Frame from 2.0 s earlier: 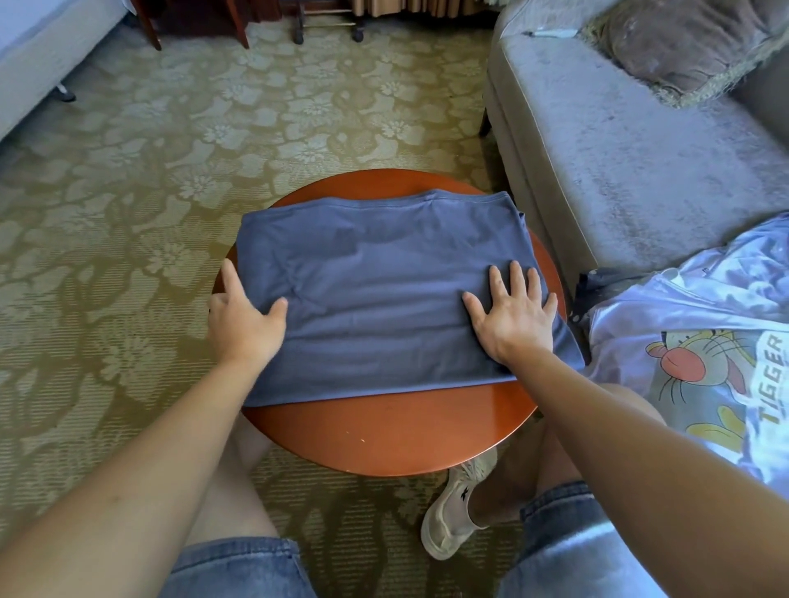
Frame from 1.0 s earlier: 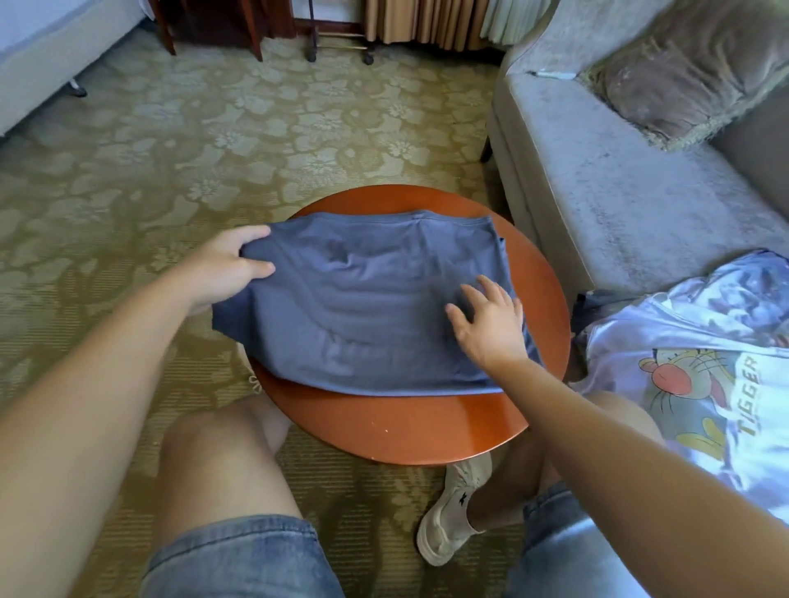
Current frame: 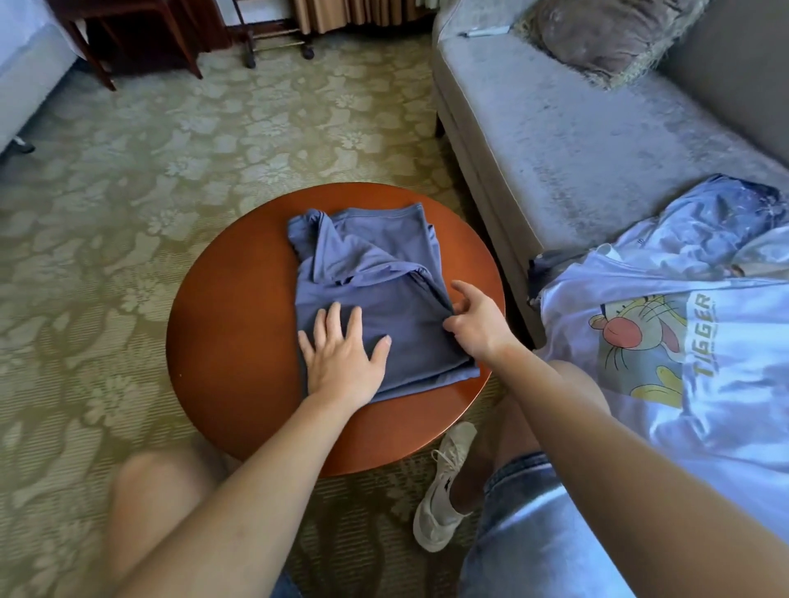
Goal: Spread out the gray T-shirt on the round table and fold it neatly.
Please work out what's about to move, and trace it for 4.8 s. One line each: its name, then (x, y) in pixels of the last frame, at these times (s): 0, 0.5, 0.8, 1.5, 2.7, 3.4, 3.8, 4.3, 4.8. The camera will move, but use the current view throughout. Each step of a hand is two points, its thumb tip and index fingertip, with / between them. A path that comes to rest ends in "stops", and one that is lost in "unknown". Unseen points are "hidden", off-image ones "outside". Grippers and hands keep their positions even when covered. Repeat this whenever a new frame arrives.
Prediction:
gray T-shirt: (376, 302) (381, 309) (388, 302) (368, 304) (358, 329) (368, 343) (415, 331) outside outside
left hand: (383, 334)/(355, 304) (366, 336)/(335, 295) (361, 334)/(333, 292) (301, 315)/(269, 277) (276, 336)/(214, 303) (262, 357)/(264, 343) (303, 324)/(304, 288) (698, 341)/(750, 304) outside
right hand: (447, 325)/(452, 284) (374, 297)/(369, 254) (411, 226)/(409, 207) (409, 282)/(422, 288) (423, 291)/(451, 262) (451, 310)/(461, 295) (540, 293)/(544, 275) unknown

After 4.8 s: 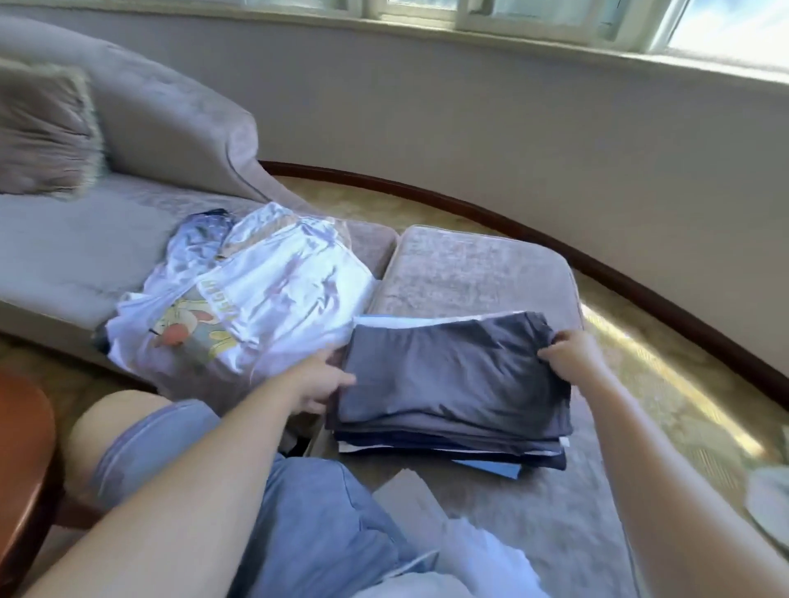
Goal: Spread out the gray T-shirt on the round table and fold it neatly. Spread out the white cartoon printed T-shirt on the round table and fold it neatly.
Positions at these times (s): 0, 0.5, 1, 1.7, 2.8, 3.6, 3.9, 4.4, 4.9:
gray T-shirt: (450, 376) (435, 396) (435, 396) (435, 396) hidden hidden hidden hidden hidden
white Tigger print T-shirt: (253, 308) (253, 308) (253, 308) (164, 245) outside outside outside outside outside
left hand: (356, 382)/(350, 358) (238, 339)/(229, 315) (160, 337)/(156, 336) (228, 355)/(218, 351) unknown
right hand: (538, 357)/(541, 357) (359, 282)/(354, 277) (265, 349)/(258, 343) (280, 335)/(277, 340) outside outside outside outside outside

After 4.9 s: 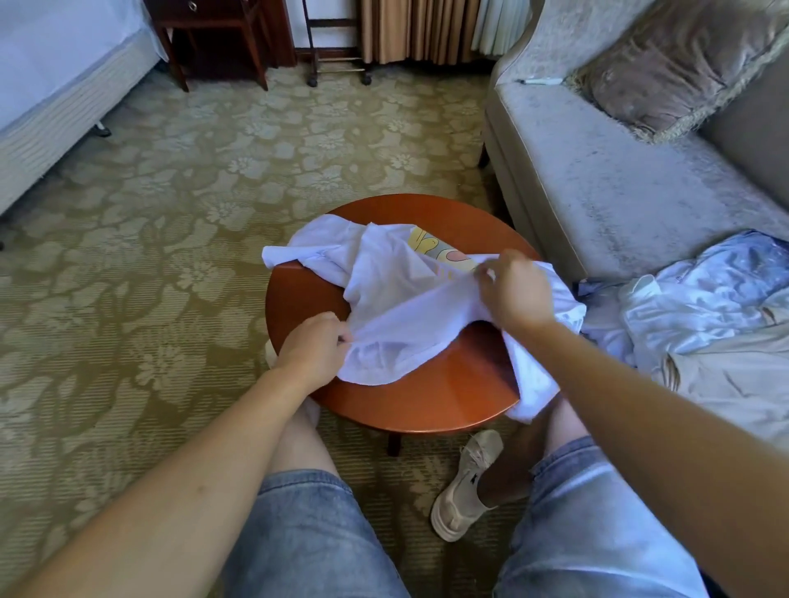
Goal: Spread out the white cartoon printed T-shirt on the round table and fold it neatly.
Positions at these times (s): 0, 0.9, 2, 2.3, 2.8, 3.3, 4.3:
white Tigger print T-shirt: (419, 296) (426, 283) (467, 298) (440, 301) (450, 298) (449, 296) (447, 285)
left hand: (345, 338)/(349, 347) (350, 300)/(361, 301) (286, 237)/(286, 230) (185, 126)/(177, 124) (392, 183)/(393, 136) (443, 176)/(462, 173) (289, 241)/(299, 249)
right hand: (489, 272)/(487, 278) (401, 331)/(400, 329) (521, 160)/(508, 173) (497, 218)/(491, 232) (475, 189)/(467, 197) (490, 246)/(488, 257) (601, 232)/(591, 236)

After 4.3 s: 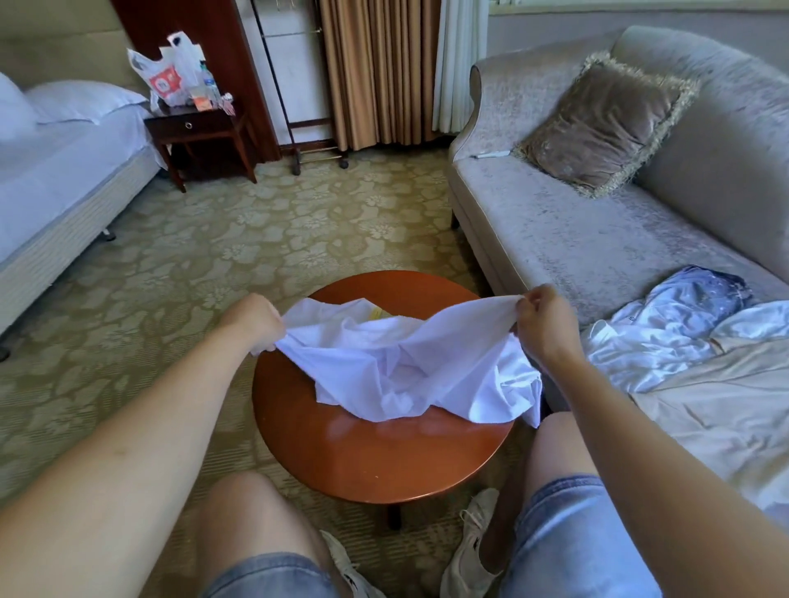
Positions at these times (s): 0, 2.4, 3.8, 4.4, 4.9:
white Tigger print T-shirt: (407, 358) (364, 288) (386, 379) (395, 390) (401, 422)
left hand: (267, 335)/(276, 340) (80, 218)/(106, 212) (355, 362)/(339, 340) (371, 405)/(348, 377) (390, 454)/(361, 423)
right hand: (527, 300)/(521, 303) (597, 134)/(590, 137) (398, 346)/(412, 319) (417, 391)/(433, 357) (435, 439)/(452, 401)

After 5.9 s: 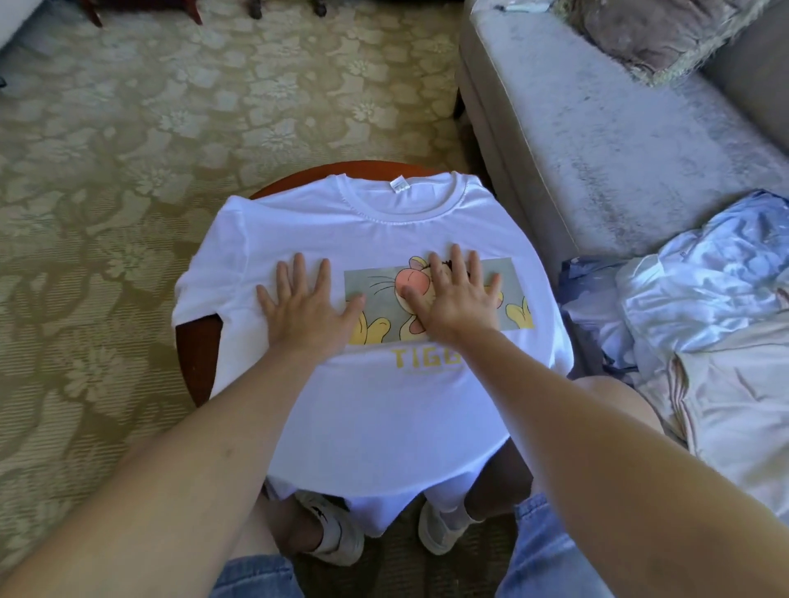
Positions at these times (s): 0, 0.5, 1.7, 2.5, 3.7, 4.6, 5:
white Tigger print T-shirt: (401, 345) (391, 340) (407, 337) (388, 334) (386, 343) (369, 347) (372, 347)
left hand: (359, 293)/(323, 257) (251, 276)/(216, 254) (227, 275)/(180, 235) (174, 278)/(142, 258) (315, 283)/(282, 252) (275, 299)/(245, 260) (278, 301)/(251, 261)
right hand: (408, 287)/(435, 251) (385, 265)/(417, 235) (352, 268)/(376, 233) (315, 274)/(342, 237) (362, 272)/(387, 240) (375, 288)/(399, 250) (380, 293)/(406, 254)

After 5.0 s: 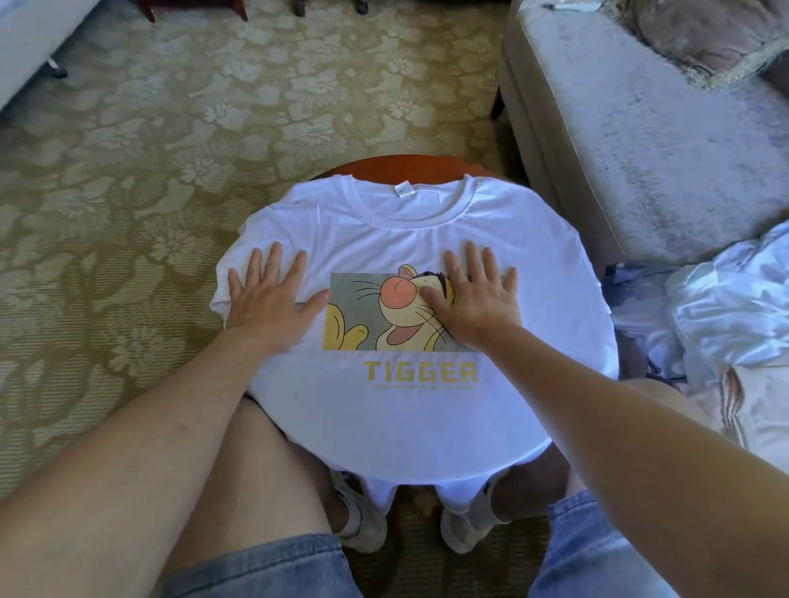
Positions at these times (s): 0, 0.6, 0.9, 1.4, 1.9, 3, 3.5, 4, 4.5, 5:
white Tigger print T-shirt: (413, 339) (418, 342) (411, 334) (413, 330) (414, 328) (420, 344) (420, 349) (421, 346) (414, 346) (416, 321)
left hand: (325, 289)/(300, 249) (447, 266)/(423, 232) (548, 285)/(526, 246) (541, 284)/(520, 246) (537, 286)/(519, 248) (437, 248)/(413, 225) (486, 250)/(468, 215) (504, 251)/(484, 215) (344, 286)/(306, 257) (351, 248)/(314, 224)
right hand: (425, 286)/(450, 249) (490, 273)/(509, 248) (580, 278)/(600, 264) (608, 311)/(587, 323) (610, 316)/(584, 327) (513, 324)/(495, 307) (514, 319)/(516, 295) (532, 296)/(555, 275) (462, 293)/(486, 261) (461, 251)/(484, 223)

